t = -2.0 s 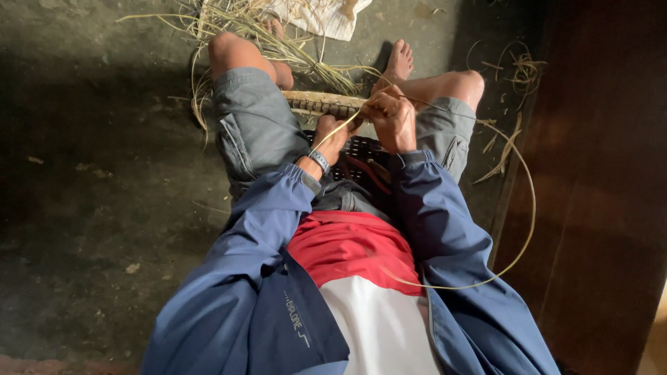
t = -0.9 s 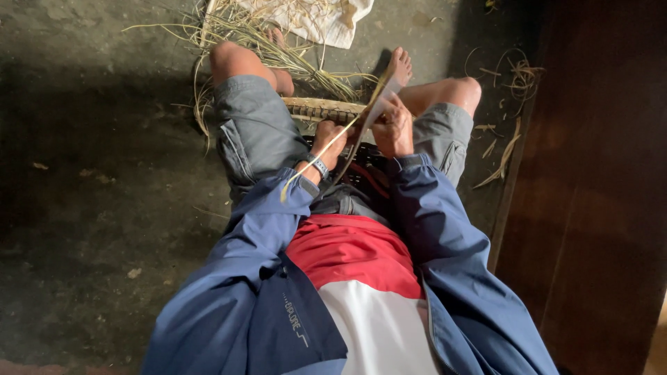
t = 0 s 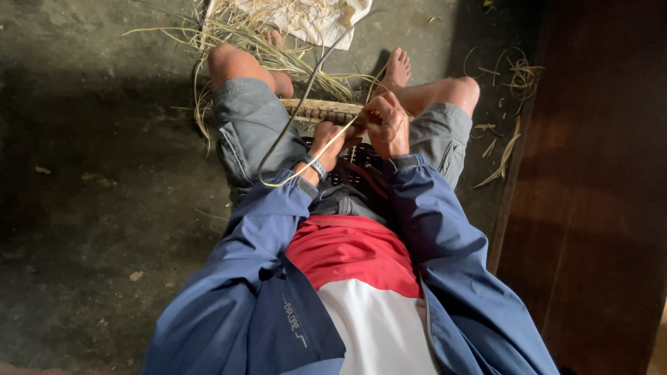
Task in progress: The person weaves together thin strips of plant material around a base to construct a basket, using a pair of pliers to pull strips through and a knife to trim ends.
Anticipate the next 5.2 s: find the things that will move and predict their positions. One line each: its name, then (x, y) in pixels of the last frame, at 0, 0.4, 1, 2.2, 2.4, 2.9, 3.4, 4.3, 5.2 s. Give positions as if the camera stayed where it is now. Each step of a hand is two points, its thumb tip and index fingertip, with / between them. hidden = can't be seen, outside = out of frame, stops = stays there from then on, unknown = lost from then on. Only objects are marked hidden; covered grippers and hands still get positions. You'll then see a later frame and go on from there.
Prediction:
long thin cane strip: (281, 183) (373, 85) (374, 70) (378, 16) (383, 13) (366, 162) (369, 162) (398, 201) (372, 196)
woven basket: (328, 115) (339, 118) (338, 117) (346, 121) (349, 119) stops
left hand: (371, 127)/(362, 138) (364, 131)/(365, 136) (362, 128)/(364, 130) (376, 119)/(385, 106) (377, 114)/(383, 109) (365, 120)/(367, 114) (367, 125)/(368, 118) (365, 126)/(364, 119) (365, 124)/(363, 114)
right hand: (365, 114)/(366, 111) (380, 134)/(379, 130) (379, 137)/(382, 132) (362, 153)/(361, 150) (360, 155)/(359, 156) (379, 223)/(383, 226) (417, 169)/(400, 178) (363, 154)/(363, 152) (373, 144)/(374, 137)

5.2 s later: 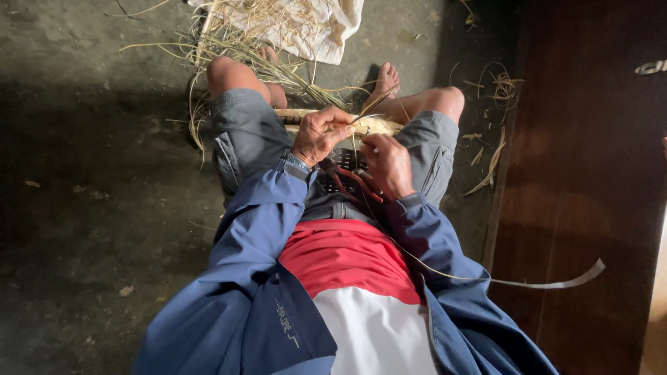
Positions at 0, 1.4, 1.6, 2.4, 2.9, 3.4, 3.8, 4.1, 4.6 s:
long thin cane strip: (365, 198) (365, 108) (352, 151) (352, 142) (354, 145) (349, 160) (357, 163) (349, 169) (372, 160)
left hand: (356, 129)/(355, 119) (353, 130)/(352, 121) (353, 130)/(352, 120) (349, 130)/(352, 121) (352, 131)/(353, 120) (353, 135)/(358, 123) (348, 148)/(362, 146) (347, 148)/(360, 148) (356, 149)/(356, 149)
right hand: (364, 148)/(365, 141) (346, 157)/(351, 160) (348, 187)/(351, 194) (350, 169)/(352, 153) (337, 173)/(353, 165) (338, 189)/(349, 194) (359, 178)/(360, 183) (349, 191)/(350, 198) (397, 153)/(386, 159)

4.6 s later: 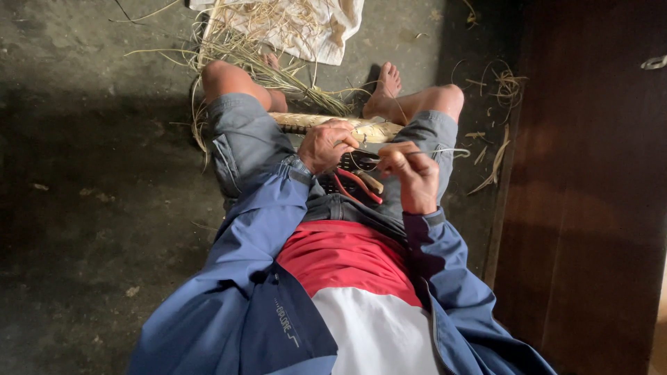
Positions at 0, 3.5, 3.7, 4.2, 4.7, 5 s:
long thin cane strip: (370, 158) (375, 211) (464, 328) (511, 305) (510, 293) (504, 281)
woven basket: (340, 130) (339, 126) (332, 128) (322, 129) stops
left hand: (354, 148)/(355, 147) (350, 131)/(349, 129) (339, 134)/(343, 134) stops

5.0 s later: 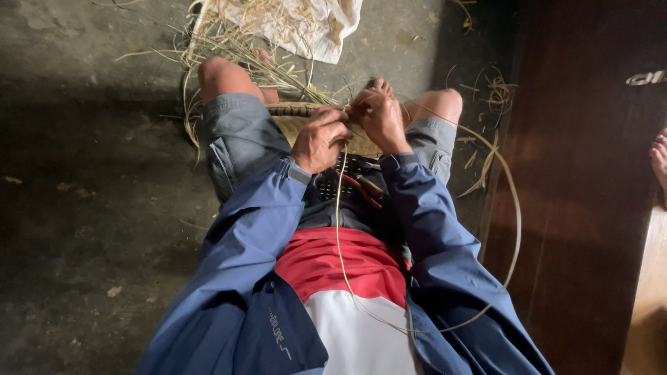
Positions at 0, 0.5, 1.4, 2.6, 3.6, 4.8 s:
long thin cane strip: (505, 286) (490, 267) (464, 295) (358, 235) (393, 228) (354, 212)
left hand: (349, 137)/(345, 139) (341, 131)/(346, 133) (335, 131)/(334, 132) (340, 128)/(337, 132) (333, 149)/(329, 152) (342, 135)/(336, 142)

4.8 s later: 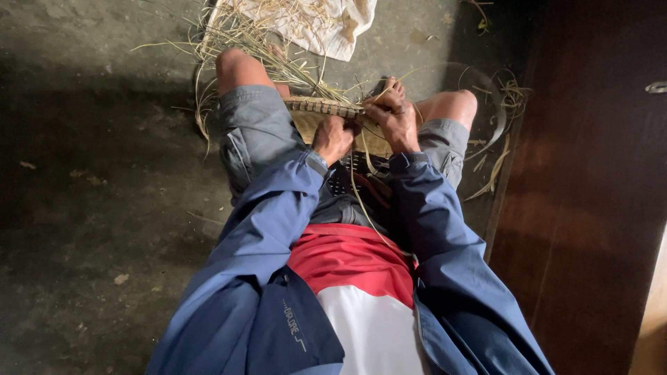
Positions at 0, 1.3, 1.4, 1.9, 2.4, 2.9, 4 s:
long thin cane strip: (365, 211) (365, 167) (380, 151) (365, 167) (370, 167) (374, 161) (343, 182)
left hand: (356, 134)/(349, 141) (352, 136)/(348, 140) (351, 141)/(345, 146) (351, 133)/(348, 139) (350, 130)/(347, 135) (350, 134)/(349, 138) (358, 157)/(355, 143)
right hand: (367, 107)/(369, 104) (369, 105)/(370, 101) (368, 103)/(370, 99) (368, 105)/(371, 101) (368, 105)/(370, 98) (371, 101)/(373, 97) (377, 95)/(379, 92)

